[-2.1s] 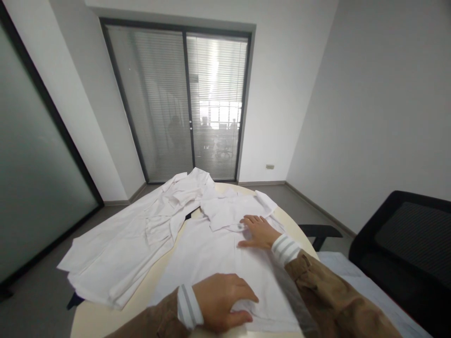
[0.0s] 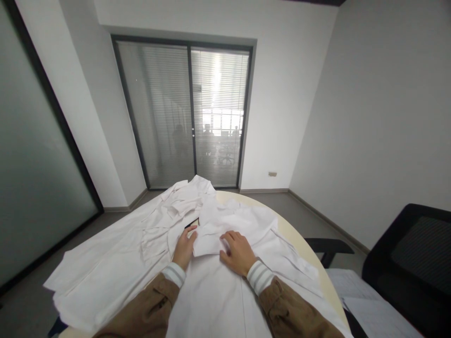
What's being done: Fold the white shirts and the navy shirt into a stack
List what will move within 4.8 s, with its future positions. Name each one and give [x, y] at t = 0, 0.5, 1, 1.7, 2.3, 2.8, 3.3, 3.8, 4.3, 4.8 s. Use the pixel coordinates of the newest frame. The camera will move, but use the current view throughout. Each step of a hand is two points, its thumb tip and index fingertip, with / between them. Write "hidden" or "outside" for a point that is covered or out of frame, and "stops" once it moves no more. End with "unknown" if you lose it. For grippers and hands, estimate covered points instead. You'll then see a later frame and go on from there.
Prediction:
white button-up shirt: [225, 272] [229, 267] [234, 264] [239, 267] [239, 269] [242, 273] stops
left hand: [199, 231]/[199, 227] [198, 239]/[201, 242] [198, 240]/[201, 230] [206, 244]/[208, 245] [203, 242]/[204, 236] [207, 252]/[210, 234] [201, 227]/[195, 217] [207, 237]/[198, 220] [199, 247]/[203, 239] [222, 277]/[229, 263]
right hand: [223, 252]/[221, 240] [235, 238]/[232, 234] unknown

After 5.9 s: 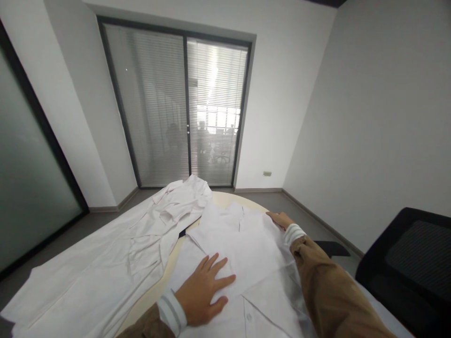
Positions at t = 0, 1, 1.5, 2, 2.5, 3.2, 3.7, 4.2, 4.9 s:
white button-up shirt: [238, 272] [236, 262] [240, 270] [240, 269] [240, 272] [240, 275] [231, 276] [227, 282] [229, 295]
right hand: [267, 212]/[272, 214] [233, 219]/[239, 211] [255, 225]/[259, 218] [279, 221]/[278, 220] unknown

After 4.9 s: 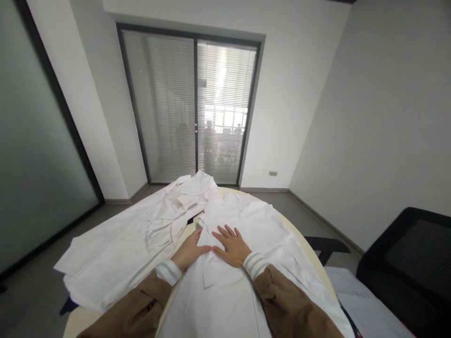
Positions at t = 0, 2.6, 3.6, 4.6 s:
white button-up shirt: [231, 270] [241, 240] [239, 238] [244, 260]
right hand: [214, 247]/[213, 233] [229, 204]/[231, 201] [226, 203]/[223, 195] [251, 234]/[253, 221]

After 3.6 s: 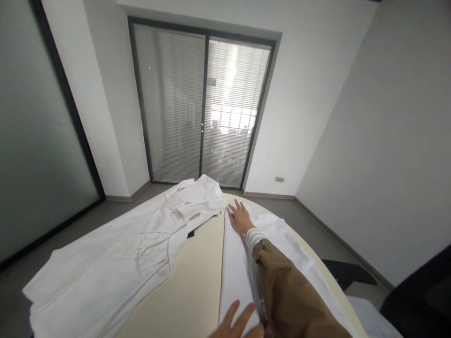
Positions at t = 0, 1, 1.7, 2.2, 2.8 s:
white button-up shirt: [247, 263] [255, 298] [253, 293] [251, 289] [249, 289]
left hand: outside/[263, 335] outside outside outside outside
right hand: [232, 216]/[229, 205] [262, 260]/[264, 241] [285, 243]/[293, 239] [288, 244]/[291, 243] [278, 236]/[276, 228]

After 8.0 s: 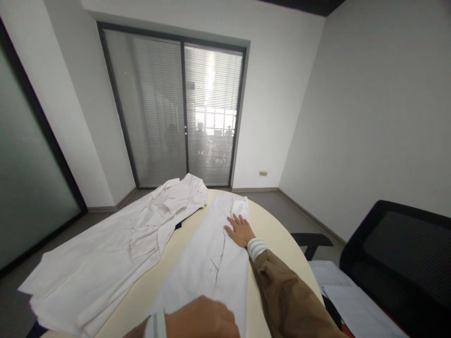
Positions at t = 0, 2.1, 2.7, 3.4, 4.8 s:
white button-up shirt: [218, 258] [223, 242] [225, 246] [221, 252] [218, 261]
right hand: [225, 227]/[228, 218] [241, 203]/[244, 197] [234, 215]/[232, 215] [223, 226]/[223, 222] [227, 231]/[220, 231]

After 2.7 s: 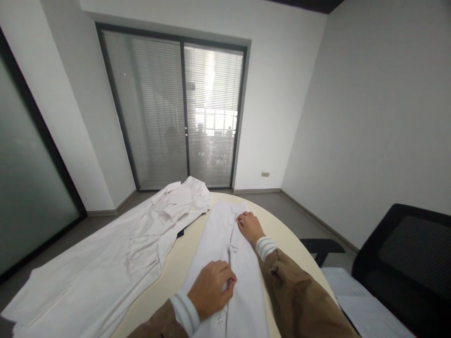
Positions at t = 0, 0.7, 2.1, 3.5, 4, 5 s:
white button-up shirt: [231, 258] [227, 266] [225, 277] [223, 253] [217, 253] [226, 310]
left hand: [230, 285]/[235, 286] [232, 299]/[238, 290] outside [227, 304]/[238, 289] [228, 307]/[239, 290] [200, 241]/[208, 250]
right hand: [239, 223]/[237, 223] [228, 236]/[228, 229] [232, 241]/[225, 241] [231, 207]/[238, 200] [223, 210]/[224, 210] outside/[224, 316]

